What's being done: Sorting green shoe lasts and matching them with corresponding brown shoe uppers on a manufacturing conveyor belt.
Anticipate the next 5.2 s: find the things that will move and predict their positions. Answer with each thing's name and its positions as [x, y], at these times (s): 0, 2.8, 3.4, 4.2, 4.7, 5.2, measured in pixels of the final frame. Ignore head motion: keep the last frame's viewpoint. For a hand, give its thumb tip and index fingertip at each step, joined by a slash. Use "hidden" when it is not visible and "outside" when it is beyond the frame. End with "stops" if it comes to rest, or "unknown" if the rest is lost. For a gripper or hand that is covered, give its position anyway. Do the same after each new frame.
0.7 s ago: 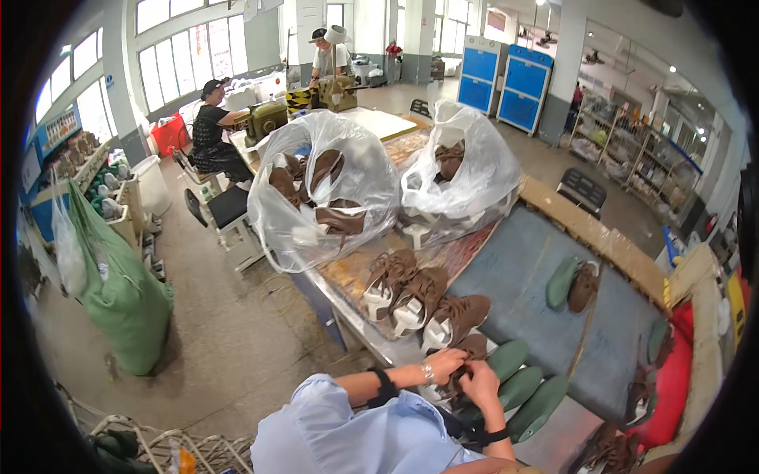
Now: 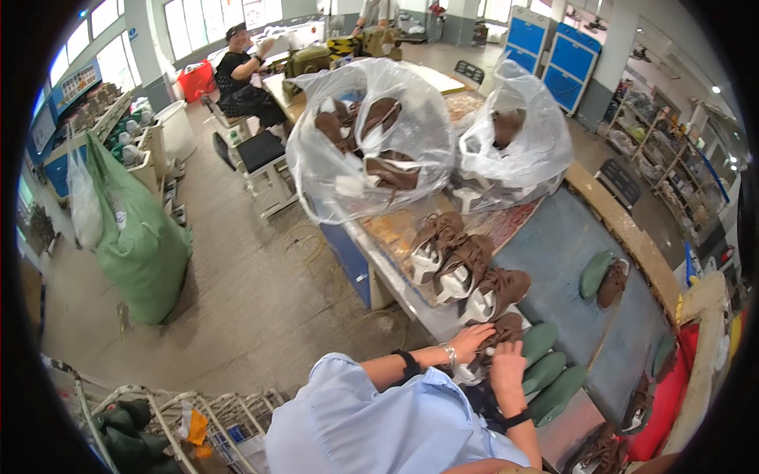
brown shoe upper: [492, 344] [499, 346] [499, 346] [485, 342] [557, 247] [561, 255]
left hand: [473, 351]/[493, 331] [468, 343]/[495, 335] [469, 351]/[495, 333] [446, 339]/[457, 328] [542, 240]/[539, 240] [545, 247]/[546, 243]
right hand: [498, 360]/[501, 349] [688, 395]/[702, 364] [655, 410]/[664, 385] [503, 363]/[530, 353] [491, 369]/[525, 354] [486, 366]/[525, 361]

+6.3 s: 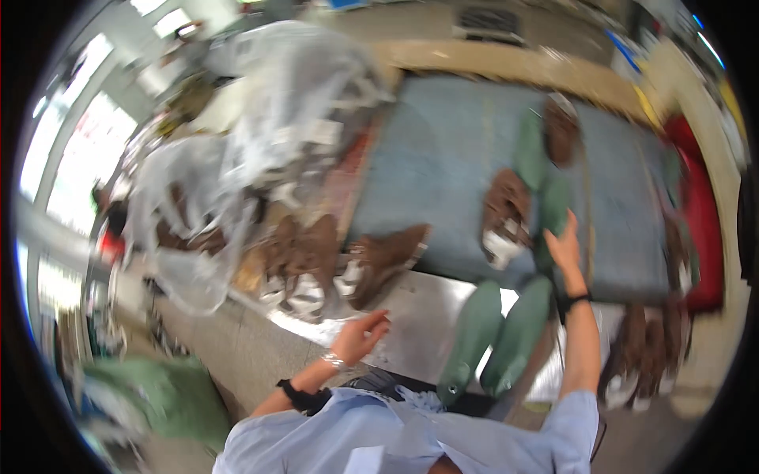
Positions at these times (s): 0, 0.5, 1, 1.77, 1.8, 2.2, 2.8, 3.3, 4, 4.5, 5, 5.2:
green shoe last: [551, 217] [578, 234] stops
green shoe last: [518, 334] [518, 334] [518, 334] [518, 334] [518, 334] [518, 334] [518, 334] [524, 329] [434, 349] [415, 321] [431, 317] [431, 317]
brown shoe upper: [382, 264] [382, 264] [382, 264] [382, 264] [382, 264] [382, 264] [390, 273] [440, 322] [371, 303] [372, 315] [372, 322] [372, 330]
left hand: [384, 327]/[387, 312] [403, 358]/[407, 346] [400, 326]/[407, 327] [393, 332]/[399, 332] [390, 333]/[397, 334] [391, 336]/[396, 338] [394, 317]/[377, 309] [441, 378]/[432, 370] [392, 350]/[375, 346] [402, 363]/[390, 355] [417, 385]/[425, 348] [432, 383]/[442, 345]
right hand: [547, 232]/[571, 209] [586, 305]/[591, 294] [550, 357]/[561, 345] [542, 366]/[553, 354] [542, 366]/[552, 353] [546, 367]/[555, 354] [541, 369]/[551, 358] [493, 362]/[537, 348] [430, 391]/[467, 356] [415, 366]/[434, 342] [511, 352]/[516, 340] [502, 352]/[503, 345]

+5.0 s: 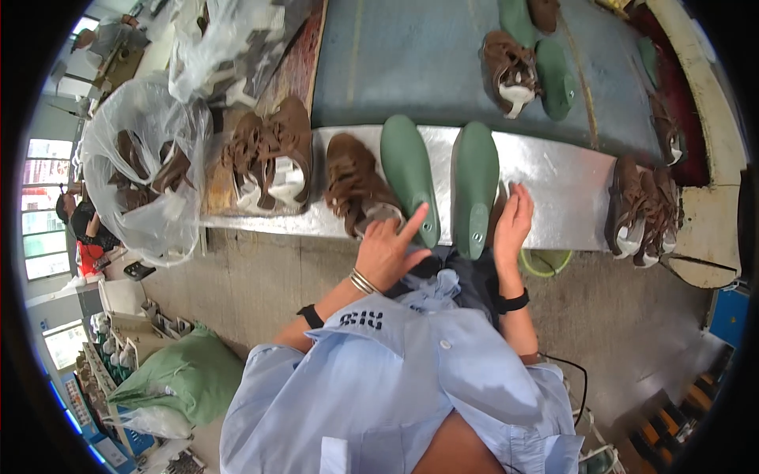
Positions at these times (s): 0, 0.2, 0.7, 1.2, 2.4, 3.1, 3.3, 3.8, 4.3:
brown shoe upper: [626, 207] [626, 207] [626, 207] [626, 207] [626, 207] [626, 207] [625, 204] [562, 182] [511, 177]
left hand: [425, 254]/[423, 204] [440, 248]/[441, 199] [427, 241]/[422, 194] [423, 228]/[418, 184] [446, 237]/[448, 199] [429, 231]/[430, 195] [427, 232]/[428, 196] [429, 231]/[432, 197] [416, 230]/[419, 201]
right hand: [513, 199]/[514, 186] [502, 203]/[501, 196] [487, 204]/[489, 196] [487, 198]/[489, 194] [511, 202]/[509, 196] [507, 202]/[508, 193] [605, 222]/[621, 218] [526, 209]/[545, 194] [479, 232]/[483, 221]

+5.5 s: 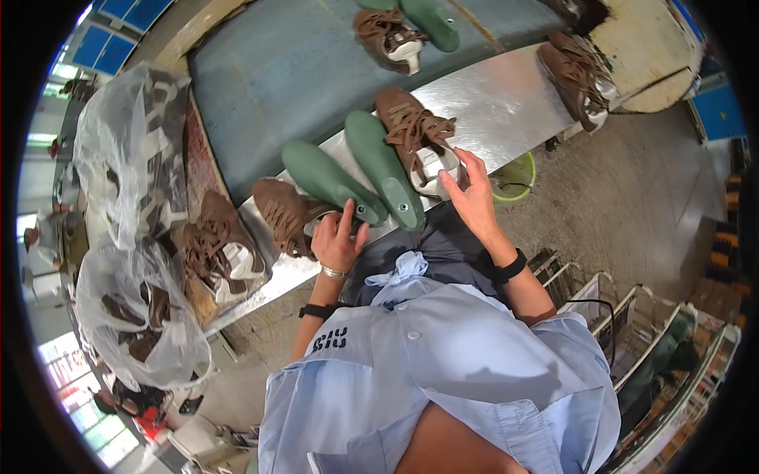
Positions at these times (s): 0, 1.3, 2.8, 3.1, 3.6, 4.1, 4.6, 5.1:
left hand: [362, 223]/[350, 200] [362, 214]/[359, 187] [361, 209]/[355, 184] [363, 210]/[358, 185] [364, 219]/[358, 193] [359, 221]/[360, 198] [342, 220]/[344, 199] [325, 214]/[327, 193]
right hand: [445, 176]/[456, 150] [471, 167]/[471, 144] [464, 166]/[463, 142] [466, 168]/[466, 144] [479, 166]/[478, 147] [472, 153]/[470, 137] [457, 159]/[454, 149] [440, 159]/[443, 149]

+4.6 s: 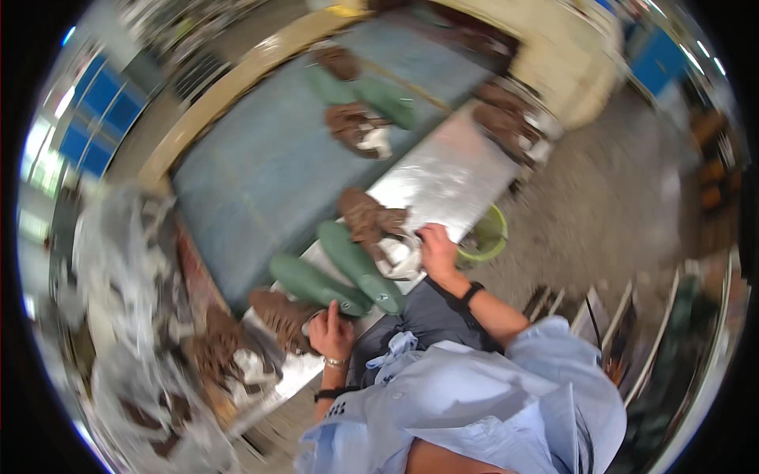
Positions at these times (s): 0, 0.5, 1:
left hand: [337, 319]/[333, 300] [321, 315]/[318, 298] [327, 317]/[320, 298]
right hand: [426, 242]/[421, 234] [411, 246]/[411, 237] [413, 244]/[413, 236]

